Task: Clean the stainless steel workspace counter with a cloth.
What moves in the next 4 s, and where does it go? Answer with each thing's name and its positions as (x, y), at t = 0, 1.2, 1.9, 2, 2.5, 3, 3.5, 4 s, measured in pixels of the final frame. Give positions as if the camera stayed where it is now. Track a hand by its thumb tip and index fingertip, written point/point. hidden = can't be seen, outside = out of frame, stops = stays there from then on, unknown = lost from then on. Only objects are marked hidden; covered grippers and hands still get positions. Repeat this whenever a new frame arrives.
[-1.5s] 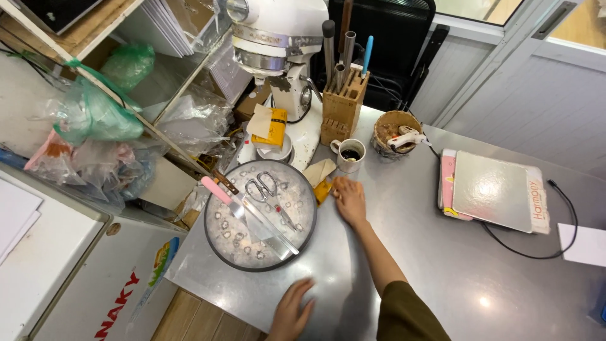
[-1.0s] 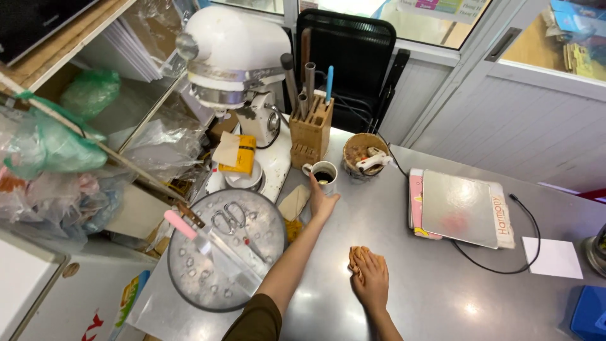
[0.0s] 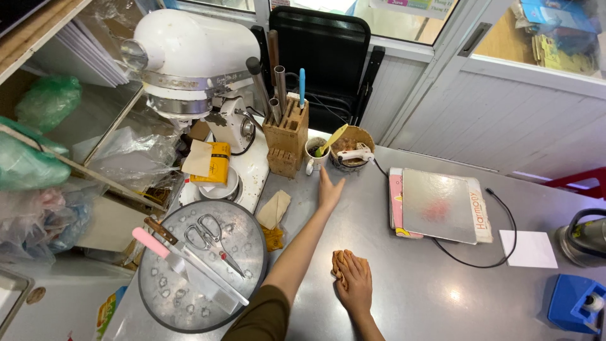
orange cloth: (346, 264) (350, 279) (350, 279) (350, 279) (350, 279) (350, 279) (334, 254) (291, 190)
folded beige paper napkins: (274, 208) (311, 218) (367, 311) (369, 319) (344, 279) (317, 293) outside outside
crumpled yellow tissue pack: (273, 238) (273, 238) (300, 256) (306, 236) (328, 188) stops
left hand: (344, 182)/(319, 167) (313, 229)/(305, 223) (302, 246)/(304, 241) (303, 228)/(307, 221) (343, 285)/(342, 272) (328, 298)/(328, 282) (234, 340)/(241, 332) outside/(216, 333)
right hand: (340, 276)/(340, 257) (323, 256)/(331, 241) (375, 305)/(374, 295) (378, 310)/(376, 300) (359, 279)/(357, 262) (342, 307)/(329, 274) (319, 266)/(322, 252) (288, 198)/(288, 186)

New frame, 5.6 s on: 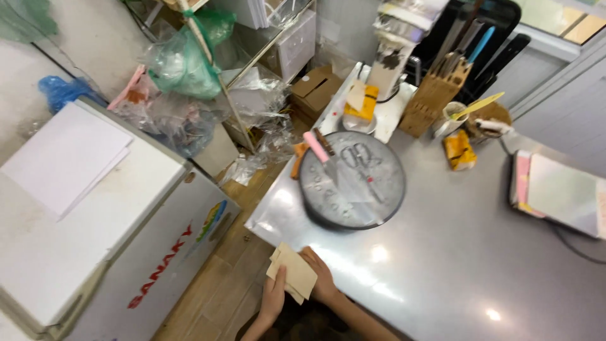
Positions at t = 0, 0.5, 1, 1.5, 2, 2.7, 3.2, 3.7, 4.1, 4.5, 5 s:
folded beige paper napkins: (293, 272) (230, 267) (313, 275) (393, 292) (509, 332) (299, 235) (281, 207) (252, 226) (317, 273) outside outside
left hand: (282, 268)/(290, 265) (233, 258)/(235, 257) (316, 274)/(314, 272) (392, 275)/(394, 270) (392, 298)/(394, 305) (291, 301)/(295, 306) (266, 287)/(269, 286) (266, 299)/(267, 299) (306, 294)/(307, 291) (387, 336)/(383, 329) outside
right hand: (295, 269)/(294, 256) (261, 215)/(264, 198) (316, 280)/(313, 262) (415, 304)/(402, 286) (503, 335)/(509, 324) (285, 252)/(300, 224) (271, 219)/(283, 197) (258, 240)/(255, 219) (328, 289)/(315, 274) outside/(441, 337) outside

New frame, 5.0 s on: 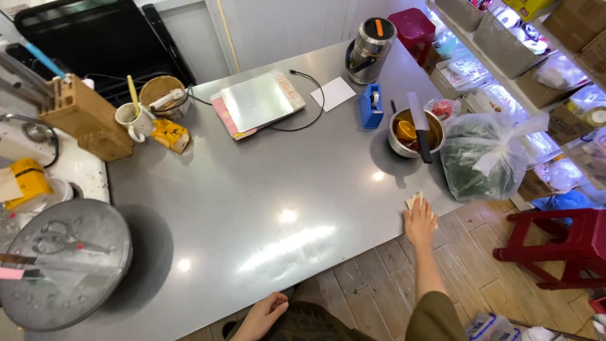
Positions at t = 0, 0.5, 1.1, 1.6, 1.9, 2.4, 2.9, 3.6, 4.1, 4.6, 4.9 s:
folded beige paper napkins: (417, 202) (267, 267) (444, 196) (310, 205) (215, 270) outside (201, 314) (444, 182) (354, 158) (186, 268) (180, 318)
left hand: (286, 300)/(287, 301) (323, 276)/(327, 274) (322, 275)/(328, 276) (307, 277)/(311, 278) (253, 315)/(258, 312) outside (191, 323)/(183, 311) (336, 275)/(337, 257) (317, 278)/(318, 264) (264, 325)/(262, 310) outside/(254, 330)
right hand: (400, 211)/(414, 196) (271, 286)/(265, 258) (429, 196)/(449, 191) (301, 225)/(310, 199) (215, 300)/(211, 266) outside/(121, 340) (217, 299)/(205, 294) (434, 193)/(441, 183) (337, 174)/(350, 157) (193, 294)/(181, 270) (197, 331)/(174, 321)

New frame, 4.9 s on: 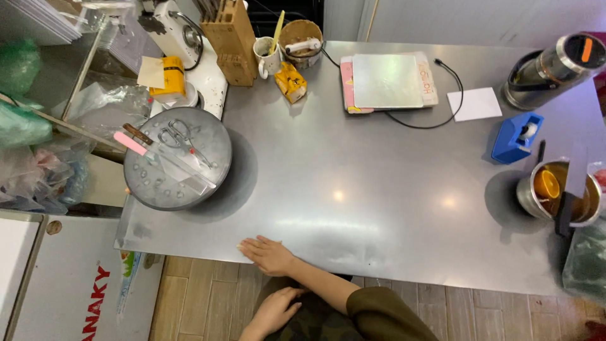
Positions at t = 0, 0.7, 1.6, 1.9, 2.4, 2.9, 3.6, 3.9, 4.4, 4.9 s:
folded beige paper napkins: (246, 244) (530, 246) (289, 200) (302, 246) (510, 229) (440, 151) (262, 132) (238, 176) (451, 155) (473, 182)
left hand: (300, 304)/(303, 291) (367, 300)/(369, 289) (340, 303)/(338, 289) (344, 303)/(344, 291) (370, 296)/(371, 284) (344, 288)/(343, 275) (293, 281)/(291, 272) (282, 277)/(280, 268) (316, 275)/(317, 266) (319, 273)/(319, 265)
right hand: (254, 263)/(241, 245) (506, 235)/(534, 238) (288, 221)/(286, 200) (311, 255)/(297, 245) (486, 231)/(500, 220) (407, 159)/(436, 150) (256, 159)/(262, 135) (242, 198)/(236, 178) (433, 164)/(447, 152) (345, 161)/(359, 144)

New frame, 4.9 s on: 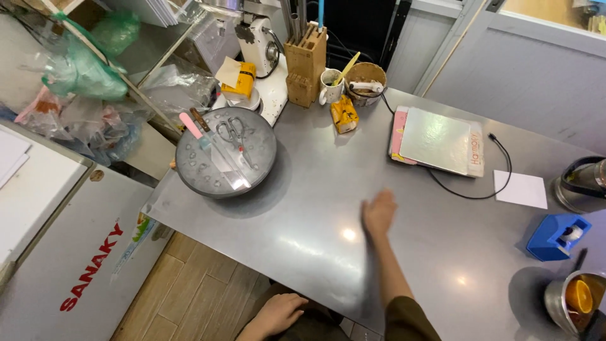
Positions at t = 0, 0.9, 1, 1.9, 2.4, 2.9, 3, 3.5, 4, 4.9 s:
folded beige paper napkins: (499, 272) outside outside (458, 328) (249, 222) (212, 201) (213, 197) hidden hidden (219, 194)
crumpled yellow tissue pack: (344, 115) (344, 115) (344, 115) (344, 115) (344, 115) (344, 115) (344, 115) (344, 115) (379, 96) (261, 185)
left hand: (303, 314)/(306, 304) (342, 338)/(348, 330) (340, 337)/(347, 329) (263, 306)/(271, 297) (219, 236)/(224, 226) (216, 202)/(217, 196) (217, 195)/(210, 185) (277, 94)/(271, 86) (346, 175)/(347, 164) (269, 190)/(292, 161)
right hand: (365, 204)/(385, 191) (506, 333)/(532, 338) (502, 322)/(530, 333) (432, 326)/(451, 322) (252, 237)/(260, 211) (245, 230)/(255, 209) (267, 227)/(275, 212) (339, 220)/(342, 213) (380, 124)/(385, 115) (303, 201)/(301, 193)

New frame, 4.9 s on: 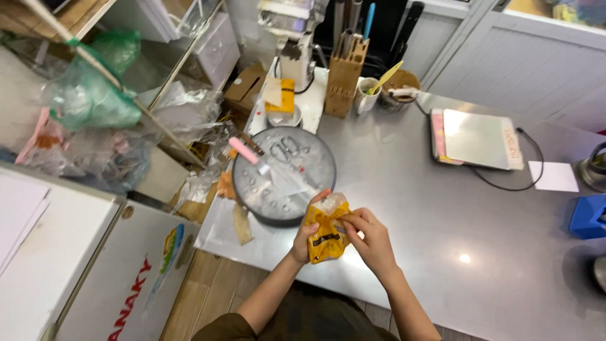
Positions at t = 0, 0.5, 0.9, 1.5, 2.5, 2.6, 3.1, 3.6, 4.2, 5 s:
crumpled yellow tissue pack: (327, 228) (301, 274) (281, 252) (301, 244) (283, 220) (290, 221) (279, 201) (293, 178) stops
unfolded beige tissue sheets: hidden hidden (405, 289) (330, 224) (343, 264) (339, 290) (354, 206) (368, 239) (358, 266) (320, 264)
left hand: (317, 224)/(328, 189) (296, 257)/(302, 218) (273, 241)/(277, 206) (293, 235)/(297, 202) (273, 219)/(271, 187) (280, 220)/(279, 187) (266, 197)/(272, 177) (316, 200)/(326, 195) (340, 248)/(339, 249) (305, 238)/(307, 247)
right hand: (344, 227)/(340, 219) (311, 248)/(320, 240) (432, 238)/(423, 240) (330, 223)/(328, 216) (349, 242)/(344, 228) (333, 260)/(326, 232) (388, 205)/(384, 207) (397, 228)/(395, 226) (390, 257)/(388, 262) (351, 273)/(352, 269)

